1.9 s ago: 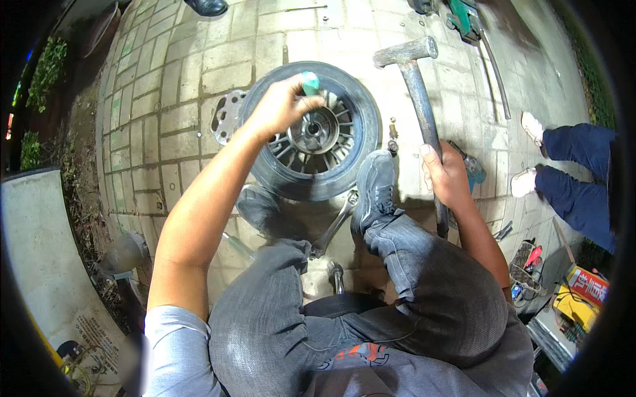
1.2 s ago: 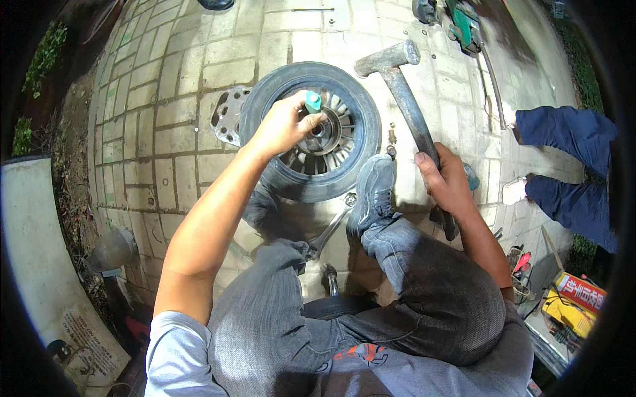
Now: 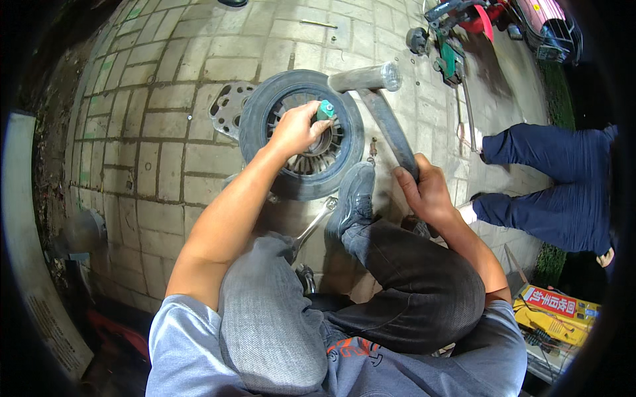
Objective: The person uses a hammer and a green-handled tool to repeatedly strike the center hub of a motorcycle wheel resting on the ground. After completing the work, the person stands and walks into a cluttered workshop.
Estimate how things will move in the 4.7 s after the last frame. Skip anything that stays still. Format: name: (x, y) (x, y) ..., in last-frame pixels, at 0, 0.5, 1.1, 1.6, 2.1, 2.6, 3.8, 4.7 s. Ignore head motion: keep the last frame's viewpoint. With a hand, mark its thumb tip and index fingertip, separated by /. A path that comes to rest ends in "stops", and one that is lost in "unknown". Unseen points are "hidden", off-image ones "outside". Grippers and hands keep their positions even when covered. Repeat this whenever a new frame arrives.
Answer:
large metal hammer: (388, 124) (390, 122) (382, 143) (385, 167) (425, 163) (403, 171) (421, 177) (421, 178)
green-handled screwdriver: (324, 112) (322, 111) (312, 133) (319, 128) (328, 130) (331, 141) (362, 132) (370, 128)
left hand: (330, 122)/(326, 111) (328, 125)/(323, 112) (313, 140)/(319, 126) (322, 139)/(321, 126) (327, 138)/(324, 127) (319, 145)/(313, 112) (353, 137)/(356, 122) (364, 136)/(367, 122)
right hand: (394, 170)/(407, 175) (398, 164)/(408, 175) (394, 187)/(405, 185) (390, 198)/(407, 194) (410, 197)/(425, 193) (405, 206)/(411, 208) (414, 204)/(415, 211) (413, 208)/(414, 215)

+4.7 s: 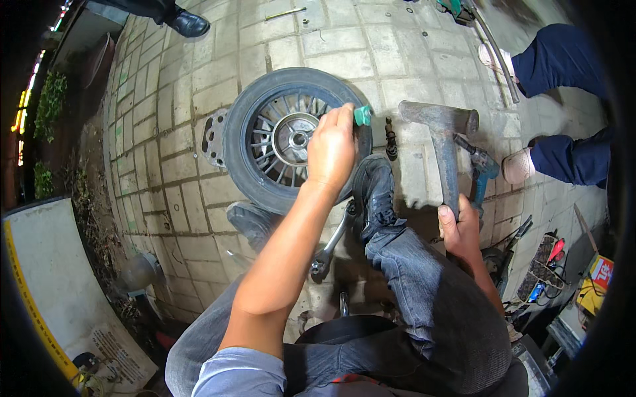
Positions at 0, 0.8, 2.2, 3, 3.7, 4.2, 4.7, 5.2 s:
large metal hammer: (446, 162) (441, 160) (408, 182) (398, 178) (417, 195) (419, 188) (421, 186) (405, 174)
green-handled screwdriver: (359, 117) (348, 146) (351, 151) (342, 140) (358, 148) (359, 146) (353, 132) (350, 139)
left hand: (355, 128)/(353, 110) (340, 154)/(341, 132) (341, 156)/(344, 136) (336, 153)/(337, 127) (350, 156)/(353, 138) (356, 150)/(356, 135) (353, 138)/(349, 120) (347, 145)/(346, 128)
right hand: (440, 207)/(445, 213) (436, 207)/(441, 212) (408, 217)/(418, 213) (410, 208)/(421, 208) (414, 230)/(424, 227) (413, 225)/(420, 221) (415, 223)/(422, 221) (404, 215)/(409, 213)

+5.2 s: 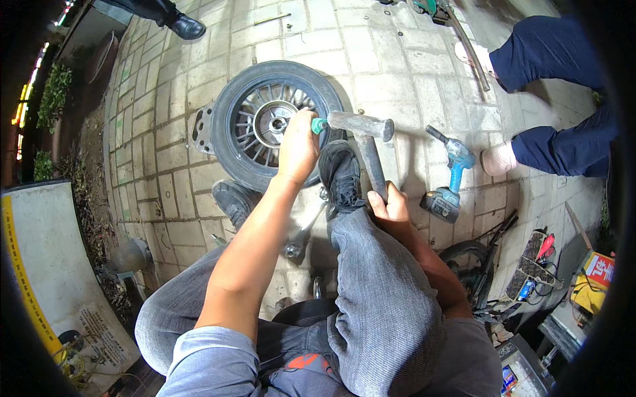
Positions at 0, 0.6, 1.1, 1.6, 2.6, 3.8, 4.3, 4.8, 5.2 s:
large metal hammer: (370, 157) (393, 156) (370, 166) (386, 167) (376, 167) (323, 155) (353, 139) (366, 147) (316, 91)
green-handled screwdriver: (317, 125) (317, 127) (311, 127) (320, 122) (306, 129) (279, 139) (285, 127) (270, 98) (271, 97)
left hand: (315, 131)/(313, 115) (311, 132)/(314, 115) (311, 134)/(308, 115) (317, 131)/(317, 114) (308, 136)/(305, 120) (286, 140)/(275, 123) (291, 136)/(280, 118) (281, 105)/(276, 99) (281, 104)/(277, 97)
right hand: (368, 194)/(376, 195) (383, 191)/(392, 195) (373, 203)/(383, 204) (385, 204)/(393, 206) (377, 203)/(387, 206) (347, 185)/(367, 176) (373, 178)/(393, 170) (375, 184)/(397, 180) (331, 141)/(351, 137)

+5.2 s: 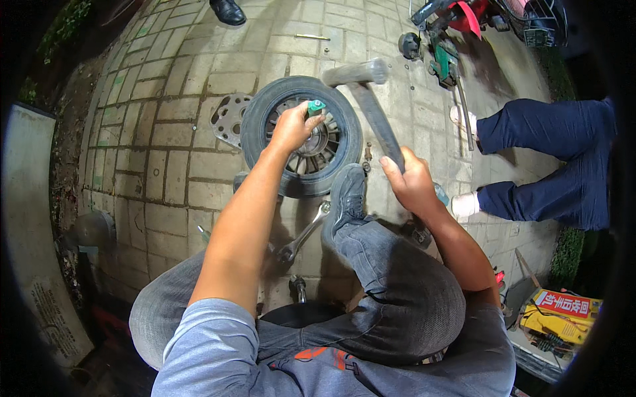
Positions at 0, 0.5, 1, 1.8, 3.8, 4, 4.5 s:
large metal hammer: (378, 121) (359, 129) (405, 149) (382, 133) (392, 113) (367, 143) (404, 147)
green-handled screwdriver: (314, 109) (313, 119) (320, 102) (330, 112) (307, 124) (312, 124) (337, 123)
left hand: (324, 118)/(318, 111) (319, 125)/(314, 115) (327, 114)/(321, 104) (334, 124)/(325, 117) (313, 132)/(310, 118) (312, 130)/(307, 120) (326, 148)/(331, 115)
right hand: (382, 162)/(391, 163) (378, 163)/(392, 165) (405, 179)/(408, 197) (388, 153)/(392, 166) (386, 170)/(403, 168) (389, 173)/(403, 169) (401, 179)/(406, 189)

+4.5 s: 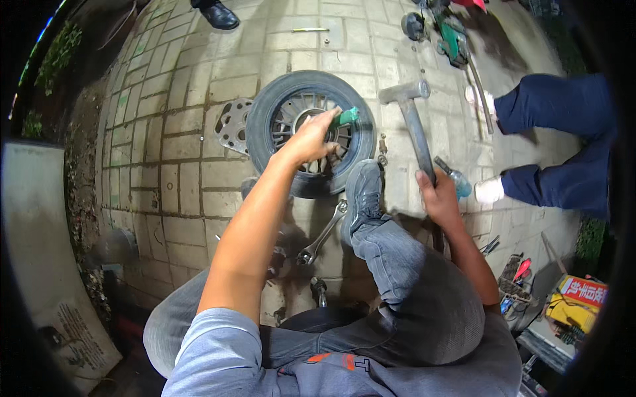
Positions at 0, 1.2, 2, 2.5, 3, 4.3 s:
large metal hammer: (417, 137) (417, 126) (408, 135) (400, 130) (400, 109) (413, 90)
green-handled screwdriver: (344, 118) (330, 98) (317, 103) (323, 101) (327, 97) (324, 103)
left hand: (334, 145)/(336, 110) (337, 111)/(332, 105) (325, 114)/(324, 104) (329, 113)/(328, 103) (332, 108)/(330, 102) (334, 106)/(323, 100)
right hand: (417, 173)/(424, 182) (417, 156)/(415, 163) (414, 165)/(422, 175) (406, 156)/(417, 165) (405, 141)/(414, 153) (417, 122)/(426, 144)

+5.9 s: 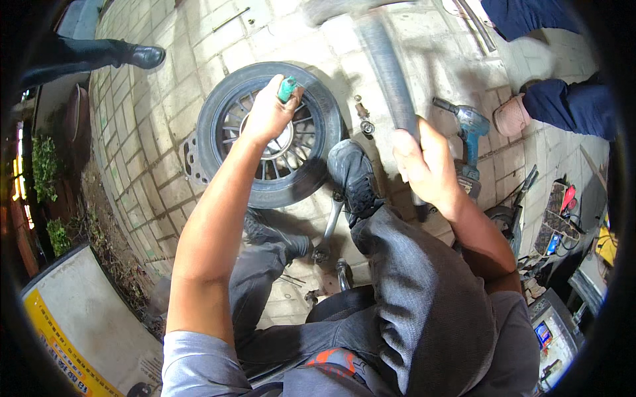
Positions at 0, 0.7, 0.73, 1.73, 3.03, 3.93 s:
large metal hammer: (394, 84) (425, 65) (462, 51) (381, 87) (313, 38) (294, 27)
green-handled screwdriver: (286, 91) (296, 85) (298, 84) (234, 117) (245, 104) (246, 73)
left hand: (302, 92)/(294, 89) (302, 85)/(298, 68) (302, 83)/(297, 65) (250, 102)/(245, 88) (257, 97)/(252, 85) (262, 74)/(269, 68)
right hand: (393, 136)/(397, 142) (424, 121)/(421, 132) (447, 112)/(434, 127) (398, 135)/(411, 144) (340, 117)/(376, 123) (309, 75)/(343, 74)

